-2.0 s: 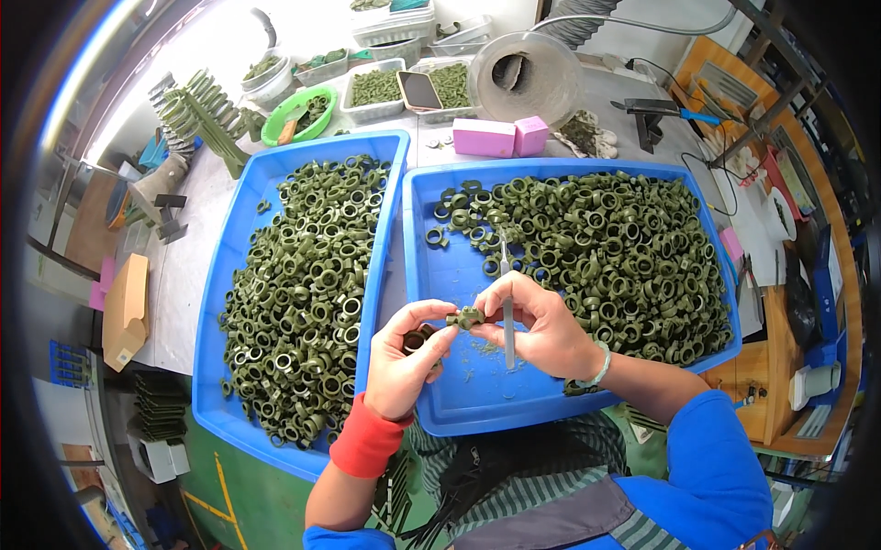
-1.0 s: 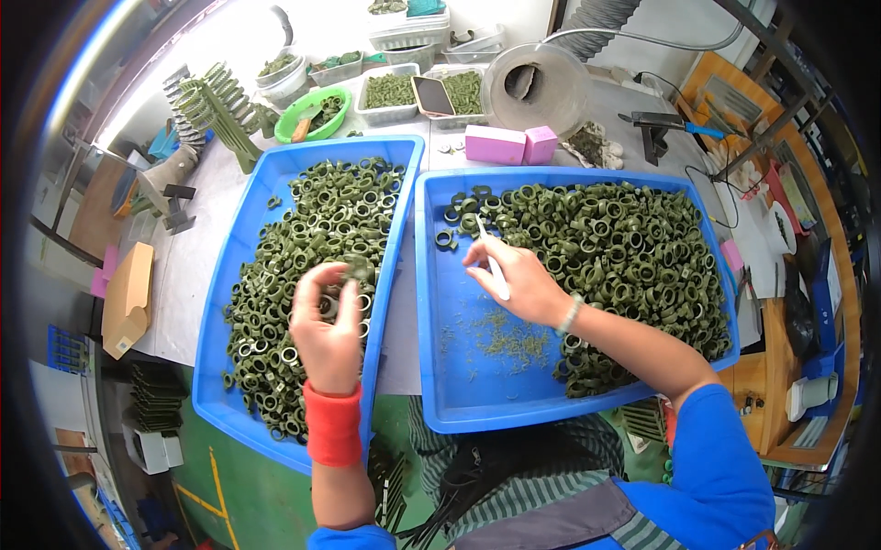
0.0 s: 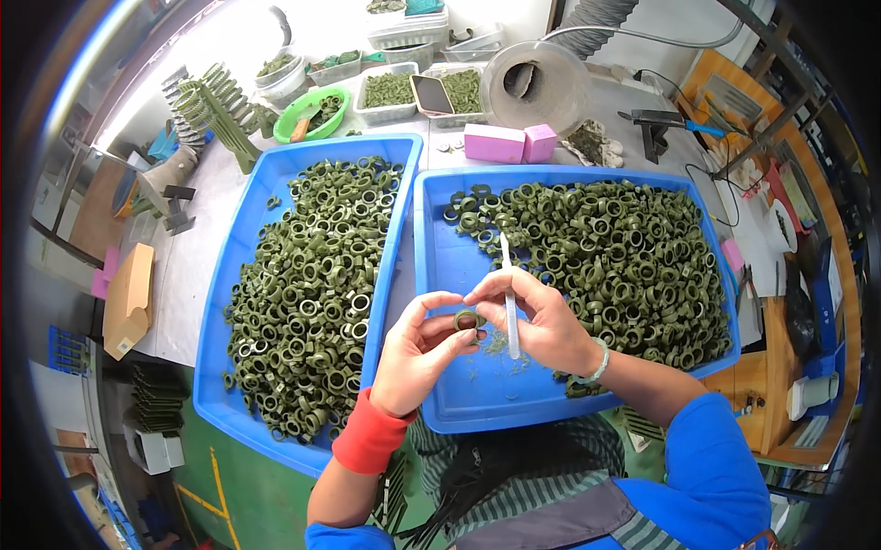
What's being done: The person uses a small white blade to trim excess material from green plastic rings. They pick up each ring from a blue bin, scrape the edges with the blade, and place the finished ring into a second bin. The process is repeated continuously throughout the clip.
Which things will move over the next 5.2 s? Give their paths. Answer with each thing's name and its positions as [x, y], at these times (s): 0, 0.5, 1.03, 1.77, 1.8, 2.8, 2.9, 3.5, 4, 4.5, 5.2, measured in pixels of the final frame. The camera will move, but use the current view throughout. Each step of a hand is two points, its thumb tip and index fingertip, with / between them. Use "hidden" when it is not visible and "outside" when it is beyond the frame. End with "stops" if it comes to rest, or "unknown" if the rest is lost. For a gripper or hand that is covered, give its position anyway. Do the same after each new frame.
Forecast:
small white blade: [509, 296] [538, 280] [540, 311] [514, 306] [515, 304] [530, 254] [518, 251] [502, 292] [509, 294] [515, 300] [495, 236]
green plastic ring: [467, 322] [471, 331] [466, 320] [475, 318] [473, 317] [441, 316] [432, 325] [423, 336] stops
green plastic ring: hidden hidden hidden hidden hidden hidden hidden [471, 309] [470, 317] [470, 311] [434, 314]
left hand: [465, 333]/[463, 299] [461, 334]/[468, 312] [451, 325]/[456, 304] [454, 328]/[451, 303] [454, 329]/[450, 304] [427, 311]/[437, 295] [426, 308]/[437, 295] [452, 320]/[457, 293] [456, 325]/[464, 303] [453, 323]/[457, 301] [417, 301]/[434, 297]
right hand: [487, 308]/[480, 293] [522, 287]/[506, 304] [502, 324]/[500, 318] [488, 314]/[477, 295] [488, 313]/[477, 294] [519, 269]/[523, 259] [513, 268]/[514, 260] [493, 311]/[489, 301] [497, 320]/[495, 305] [497, 331]/[495, 318] [484, 247]/[492, 242]

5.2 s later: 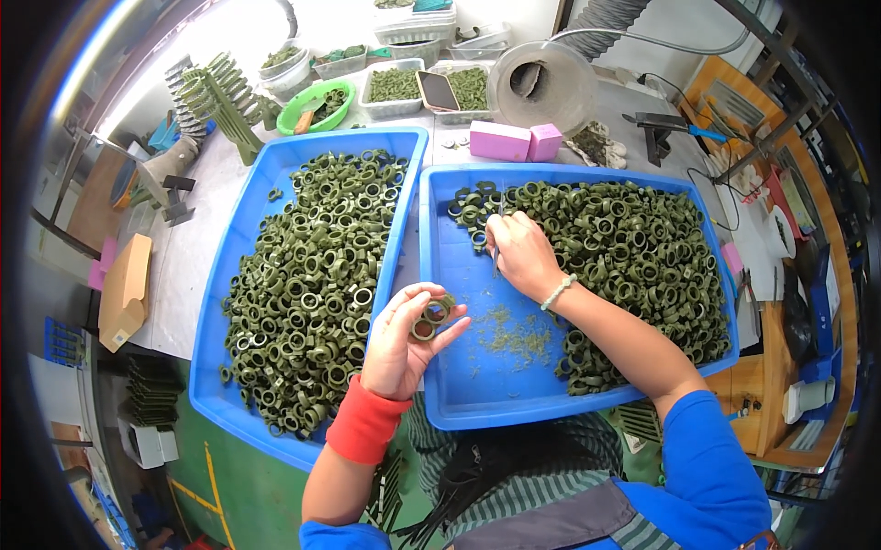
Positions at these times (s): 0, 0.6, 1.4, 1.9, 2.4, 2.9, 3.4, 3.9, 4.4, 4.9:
small white blade: [498, 234] [509, 297] [533, 286] [528, 329] [519, 292] [522, 290] [550, 248] [526, 266] [517, 289] [523, 293]
green plastic ring: hidden [464, 320] [466, 321] [455, 311] [471, 313] [474, 309] [429, 304] hidden hidden hidden
green plastic ring: hidden hidden hidden hidden hidden hidden hidden [503, 279] [472, 310] [475, 308]
left hand: [421, 297]/[438, 292] [446, 310]/[458, 298] [447, 315]/[460, 300] [442, 309]/[448, 288] [459, 320]/[457, 289] [459, 324]/[458, 300] [406, 297]/[425, 278] [421, 299]/[442, 295] [457, 318]/[460, 304] [453, 314]/[461, 302]
right hand: [487, 244]/[496, 239] [490, 320]/[494, 308] [518, 290]/[502, 299] [505, 328]/[498, 319] [492, 315]/[485, 298] [495, 316]/[491, 295] [532, 253]/[534, 247] [507, 295]/[516, 279] [499, 323]/[497, 303] [497, 315]/[497, 302]

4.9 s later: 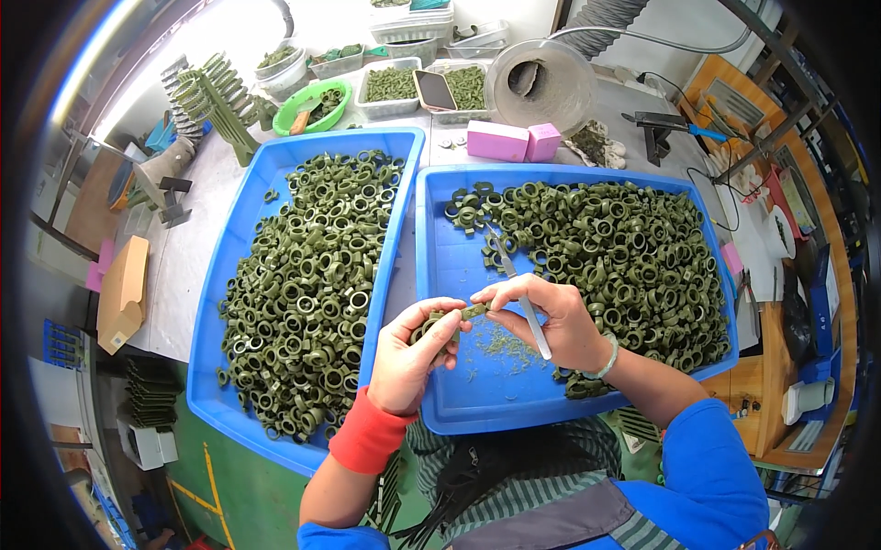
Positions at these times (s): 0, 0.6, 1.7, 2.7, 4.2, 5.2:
small white blade: [522, 296] [522, 296] [502, 271] [548, 270] [516, 294] [522, 247]
green plastic ring: hidden hidden [472, 286] [474, 334] [471, 309] [431, 325]
left hand: [451, 317]/[459, 305] [460, 327]/[462, 300] [439, 314]/[439, 285] [453, 326]/[466, 315] [451, 329]/[454, 316] [430, 324]/[440, 285]
right hand: [495, 318]/[496, 305] [493, 322]/[498, 300] [484, 306]/[491, 288] [538, 266]/[508, 277] [491, 324]/[483, 296] [512, 253]/[514, 243]

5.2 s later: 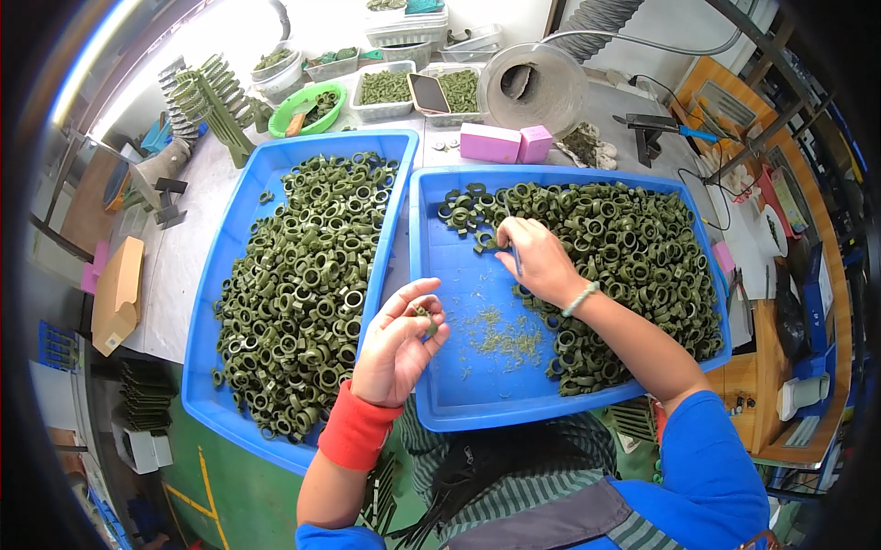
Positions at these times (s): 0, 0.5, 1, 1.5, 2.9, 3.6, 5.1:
small white blade: [513, 247] [509, 275] [511, 283] [511, 285] [527, 267] [529, 285] [500, 299]
green plastic ring: hidden [471, 292] [468, 312] [464, 313] [459, 316] [469, 334] [471, 325]
left hand: [423, 322]/[432, 285] [445, 315]/[452, 297] [453, 327]/[456, 310] [456, 327]/[459, 306] [451, 328]/[457, 298] [454, 332]/[471, 312] [456, 328]/[459, 317]
right hand: [503, 253]/[506, 244] [487, 293]/[488, 285] [482, 314]/[485, 299] [486, 318]/[487, 299] [532, 260]/[498, 265] [517, 291]/[506, 302] [483, 322]/[472, 312]

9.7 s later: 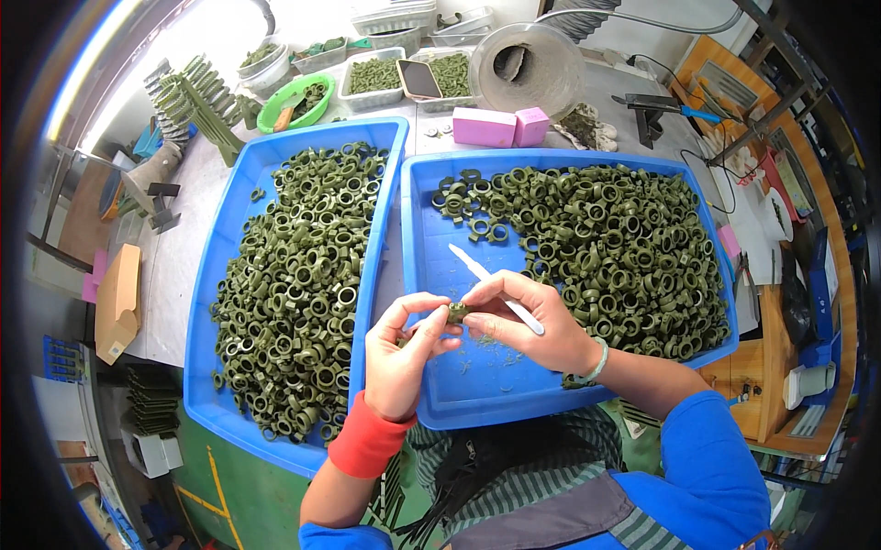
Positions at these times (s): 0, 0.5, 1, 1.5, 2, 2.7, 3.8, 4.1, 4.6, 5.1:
small white blade: [498, 291] [500, 291] [499, 294] [501, 293] [499, 292] [501, 294] [506, 277] [510, 276] [518, 267] [508, 281]
right hand: [475, 322]/[468, 306] [476, 321]/[475, 306] [475, 323]/[474, 307] [476, 323]/[476, 307] [475, 327]/[473, 309] [483, 315]/[469, 305] [482, 308]/[482, 293] [484, 307]/[486, 296] [487, 304]/[488, 284] [479, 315]/[476, 303]

